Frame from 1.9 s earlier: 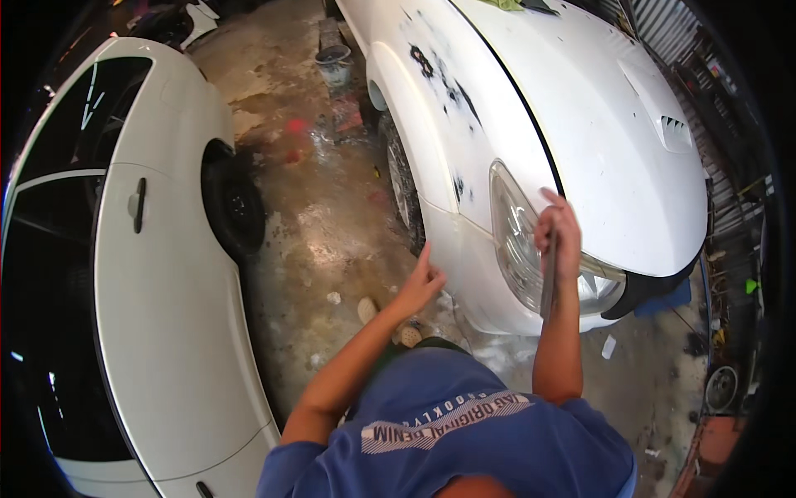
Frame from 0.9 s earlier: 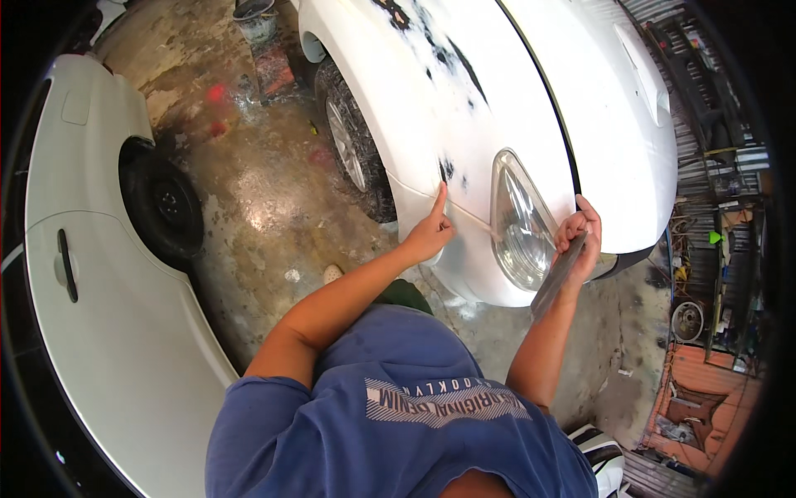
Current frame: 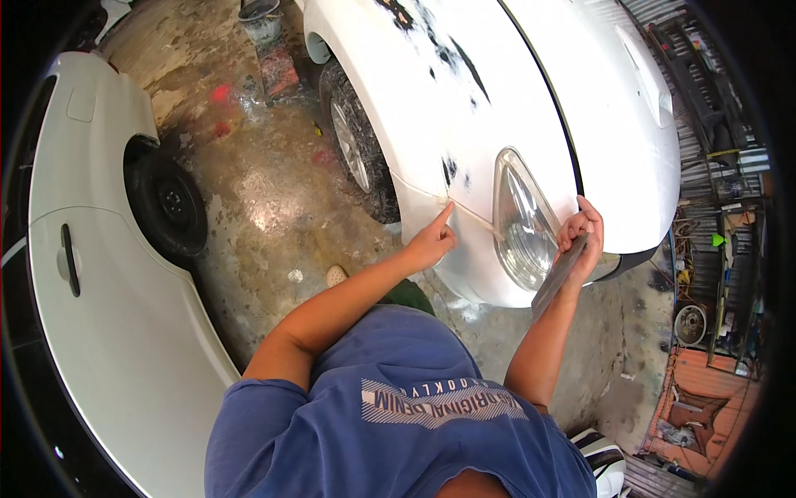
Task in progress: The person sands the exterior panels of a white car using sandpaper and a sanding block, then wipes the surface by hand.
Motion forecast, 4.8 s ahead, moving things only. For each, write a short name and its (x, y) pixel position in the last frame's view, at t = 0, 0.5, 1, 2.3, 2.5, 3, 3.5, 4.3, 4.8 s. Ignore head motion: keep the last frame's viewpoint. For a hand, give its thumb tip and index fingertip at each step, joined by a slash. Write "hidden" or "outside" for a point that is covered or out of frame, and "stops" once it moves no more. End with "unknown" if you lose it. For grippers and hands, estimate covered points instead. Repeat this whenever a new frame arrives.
flat gray rectangular scraper blade: (558, 275) (557, 276) (556, 277) (554, 277) (552, 277) (548, 281) (547, 282) (548, 277) (548, 288)
left hand: (452, 242)/(447, 201) (455, 229)/(442, 190) (457, 230)/(442, 195) (455, 332)/(438, 326) (444, 318)/(427, 316) (446, 138)/(424, 106) (393, 50)/(384, 41) (473, 198)/(465, 155) (439, 87)/(425, 47)
right hand: (591, 222)/(580, 199) (589, 221)/(578, 199) (589, 221)/(578, 199) (588, 223)/(578, 201) (586, 224)/(577, 201) (585, 224)/(574, 203) (581, 226)/(572, 205) (582, 224)/(574, 203) (586, 240)/(575, 218)

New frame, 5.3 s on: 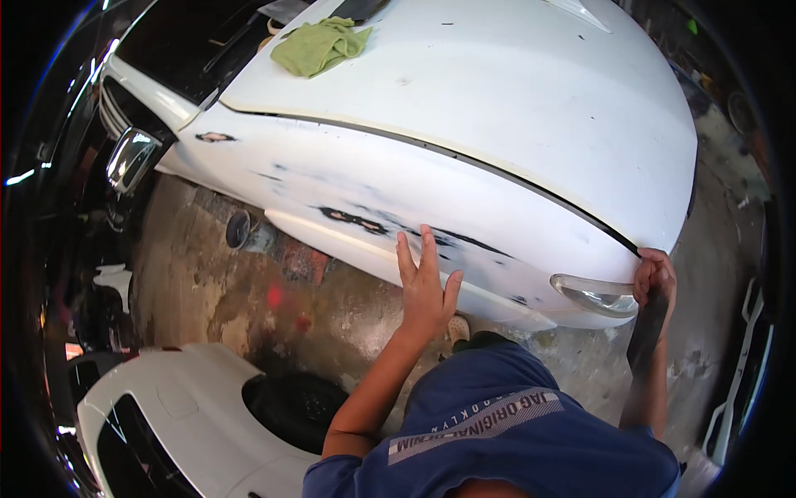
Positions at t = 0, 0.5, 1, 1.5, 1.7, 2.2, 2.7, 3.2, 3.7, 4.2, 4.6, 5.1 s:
flat gray rectangular scraper blade: (647, 330) (607, 359) (407, 337) (394, 327) (397, 333) (397, 321) (397, 306) (414, 282) (420, 278) (419, 276) (419, 283) (424, 295)
left hand: (461, 278)/(429, 236) (460, 344)/(473, 325) (375, 318)/(385, 324) (307, 277)/(314, 285) (275, 178)/(291, 177) outside outside outside outside outside outside outside
right hand: (668, 265)/(641, 252) (626, 289)/(612, 267) (439, 286)/(473, 249) (427, 282)/(460, 253) (428, 287)/(455, 264) (438, 388)/(427, 382) (430, 299)/(432, 299) (452, 268)/(449, 269) (459, 262)/(453, 264) (459, 260)/(453, 261) (459, 260)/(459, 262) (459, 264)/(464, 267)

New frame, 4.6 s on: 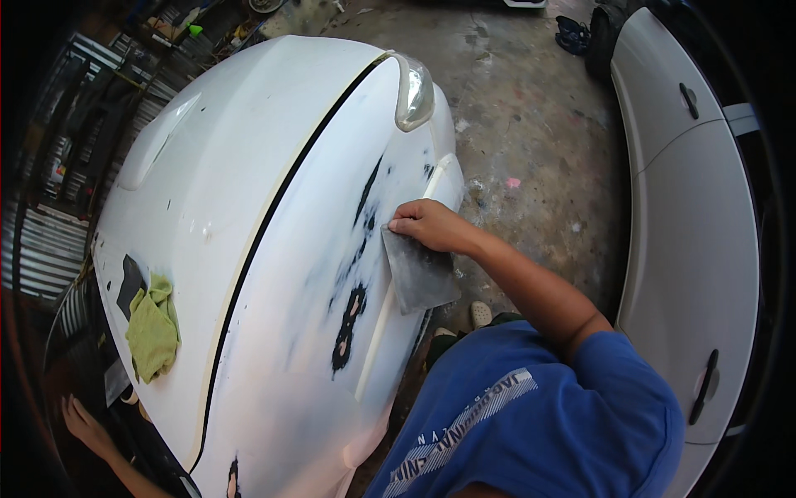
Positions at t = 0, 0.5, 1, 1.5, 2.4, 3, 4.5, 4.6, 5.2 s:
flat gray rectangular scraper blade: (419, 269) (431, 259) (430, 263) (426, 262) (451, 306) (456, 320) (419, 268) (424, 267) (431, 251)
left hand: (74, 403)/(67, 396) (74, 395)/(67, 388) (75, 389)/(69, 381) (79, 388)/(73, 381) stops
right hand: (391, 225)/(395, 230) (394, 222)/(399, 221) (392, 224)/(396, 229) (392, 224)/(395, 235) (406, 277)/(391, 217) (411, 295)/(391, 246) (394, 225)/(396, 223) stops

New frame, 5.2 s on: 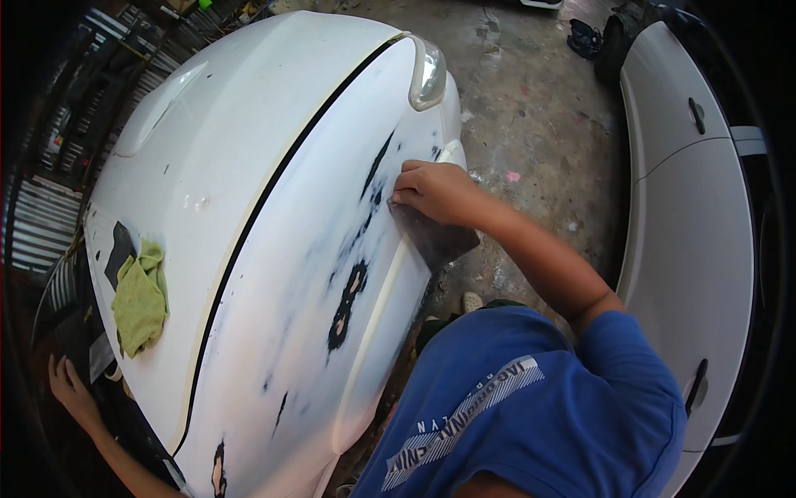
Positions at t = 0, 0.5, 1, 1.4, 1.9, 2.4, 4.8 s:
flat gray rectangular scraper blade: (435, 233) (420, 230) (438, 267) (432, 290) (437, 285) (442, 284) (427, 211)
right hand: (399, 199)/(399, 197) (395, 204)/(396, 214) (413, 213)/(405, 201) (401, 248)/(390, 201) (404, 243)/(392, 196) (408, 251)/(391, 203) (453, 226)/(453, 227)

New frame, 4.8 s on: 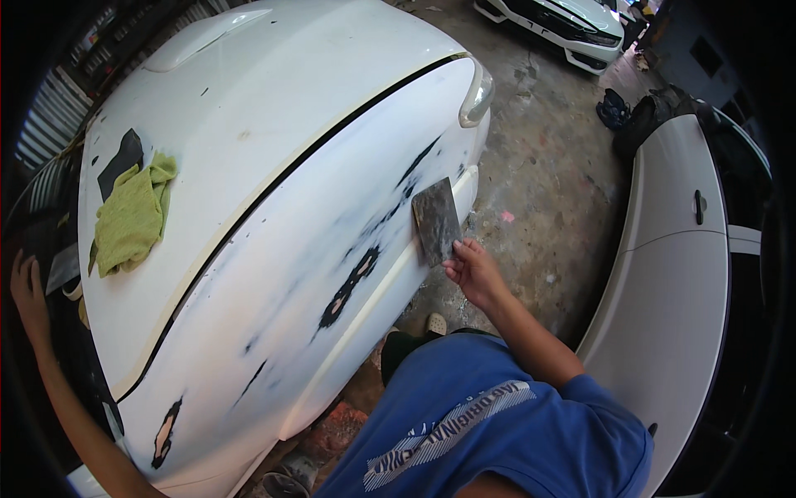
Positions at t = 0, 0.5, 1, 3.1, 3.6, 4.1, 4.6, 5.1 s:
flat gray rectangular scraper blade: (437, 222) (436, 218) (471, 186) (462, 413) (470, 398) (420, 428) (318, 485) (288, 471)
right hand: (458, 242)/(457, 243) (456, 242)/(455, 243) (517, 206)/(512, 200) (469, 392)/(466, 398) (489, 388)/(488, 385) (431, 421)/(432, 412) (317, 474)/(313, 465) (287, 457)/(284, 452)

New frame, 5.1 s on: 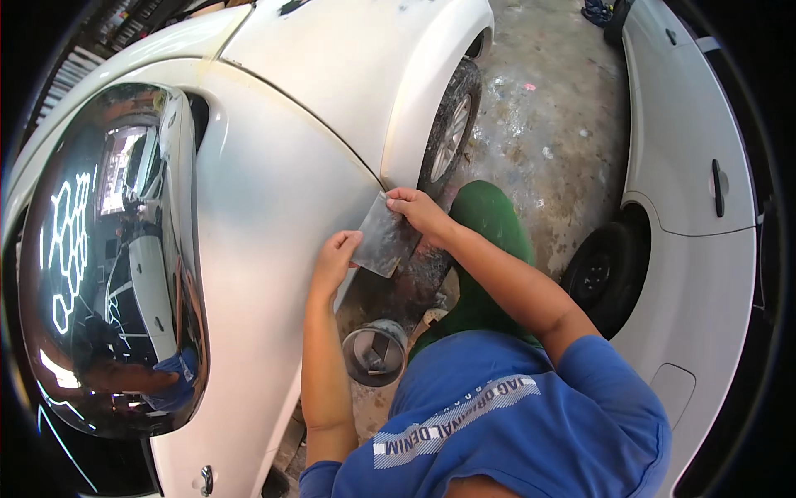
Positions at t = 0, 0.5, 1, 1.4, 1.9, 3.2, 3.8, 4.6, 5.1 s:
flat gray rectangular scraper blade: (387, 235) (372, 225) (363, 222) (364, 221) (364, 223) (364, 222) (368, 231) (368, 224) (367, 224)
left hand: (356, 235)/(362, 239) (351, 224)/(351, 231) (347, 225)/(352, 232) (347, 223)/(351, 229) (345, 227)/(351, 233) (351, 218)/(348, 227) (352, 236)/(355, 242) (349, 227)/(355, 233) (350, 228)/(356, 235)
right hand: (387, 203)/(380, 205) (375, 190)/(370, 196) (368, 189)/(362, 194) (369, 187)/(363, 192) (370, 187)/(363, 192) (370, 188)/(363, 192) (376, 192)/(370, 198) (372, 187)/(367, 192) (372, 188)/(367, 193)

